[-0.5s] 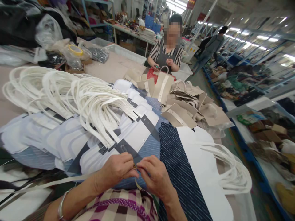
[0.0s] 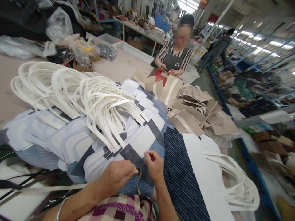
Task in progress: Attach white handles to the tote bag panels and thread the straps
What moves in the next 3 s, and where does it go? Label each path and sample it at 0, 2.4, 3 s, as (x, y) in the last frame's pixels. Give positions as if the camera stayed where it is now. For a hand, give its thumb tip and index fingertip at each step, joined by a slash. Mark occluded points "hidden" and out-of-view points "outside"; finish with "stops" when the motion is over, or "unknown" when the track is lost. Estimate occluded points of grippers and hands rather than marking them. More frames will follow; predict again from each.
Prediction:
right hand: (146, 154)/(144, 156) (247, 210)/(245, 212) (144, 176)/(140, 178)

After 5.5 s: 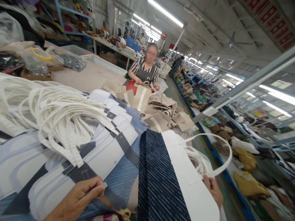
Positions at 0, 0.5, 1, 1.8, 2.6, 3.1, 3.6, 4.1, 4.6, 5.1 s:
navy and white bag panel with handle: (174, 181) (162, 170) (162, 170) (162, 170) (162, 170) (162, 170) hidden hidden hidden hidden
navy and white bag panel with handle: (106, 169) (106, 169) (106, 169) (106, 169) (111, 163) (117, 170) (162, 178) stops
long strip of double-sided tape: (107, 200) (108, 189) (97, 187) (91, 193) (85, 196) (88, 198) (109, 188) (105, 182) (102, 183) (88, 191)
left hand: (105, 186)/(97, 200) (110, 194)/(97, 196) (95, 186)/(90, 193) (90, 178)/(85, 187) (85, 198)/(78, 209) outside (106, 207)/(93, 207) (108, 204)/(96, 199) (97, 183)/(93, 192) (84, 178)/(81, 184)
right hand: (202, 180)/(201, 181) (144, 181)/(142, 175) (102, 186)/(97, 191) (112, 162)/(113, 166) (74, 165)/(79, 157) (130, 145)/(131, 145) unknown

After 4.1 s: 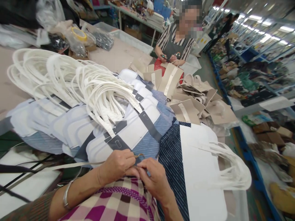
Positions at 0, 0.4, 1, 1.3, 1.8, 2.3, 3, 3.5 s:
navy and white bag panel with handle: (136, 141) (136, 141) (136, 141) (136, 141) (134, 144) (193, 166) (190, 164) (190, 164)
long strip of double-sided tape: (137, 157) (134, 156) (123, 158) (123, 159) (125, 160) (147, 160) (142, 161) (136, 145)
left hand: (141, 177)/(131, 168) (131, 156)/(128, 162) (120, 148)/(117, 151) (120, 153)/(115, 156) (123, 180)/(116, 182) (145, 176)/(136, 177) (147, 173)/(136, 165) (136, 156)/(131, 162)
right hand: (140, 168)/(136, 171) (139, 148)/(138, 150) (140, 135)/(143, 136) (129, 132)/(131, 131) (128, 128)/(125, 129) (246, 178)/(242, 173) (146, 165)/(141, 166) (146, 141)/(145, 144)

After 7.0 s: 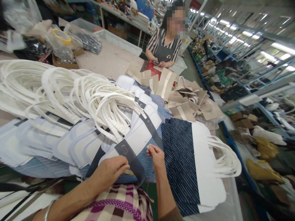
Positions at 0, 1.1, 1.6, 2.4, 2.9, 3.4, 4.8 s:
navy and white bag panel with handle: (141, 147) (142, 148) (149, 162) (188, 140) stops
navy and white bag panel with handle: hidden hidden (130, 143) (130, 143) (130, 143) (130, 143) (143, 140)
long strip of double-sided tape: (128, 172) (125, 174) (140, 176) (167, 179) (155, 171) (145, 165) hidden
left hand: (129, 166)/(125, 171) (122, 182)/(119, 185) unknown
right hand: (149, 146)/(147, 145) (116, 142)/(119, 137) (166, 142)/(161, 137) (204, 171)/(200, 167) unknown

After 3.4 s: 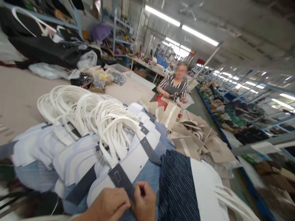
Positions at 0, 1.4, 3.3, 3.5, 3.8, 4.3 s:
navy and white bag panel with handle: (137, 172) (137, 170) (189, 164) stops
long strip of double-sided tape: (131, 204) hidden hidden hidden hidden (113, 194)
left hand: (126, 204)/(124, 212) (118, 193)/(119, 199) unknown
right hand: (139, 184)/(135, 187) (109, 168)/(112, 163) unknown

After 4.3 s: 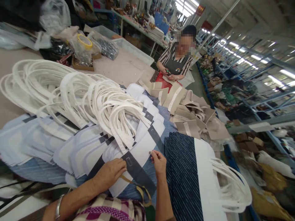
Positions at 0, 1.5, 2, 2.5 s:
navy and white bag panel with handle: (142, 163) (142, 163) (159, 158) (218, 193)
long strip of double-sided tape: (126, 179) hidden hidden (142, 198)

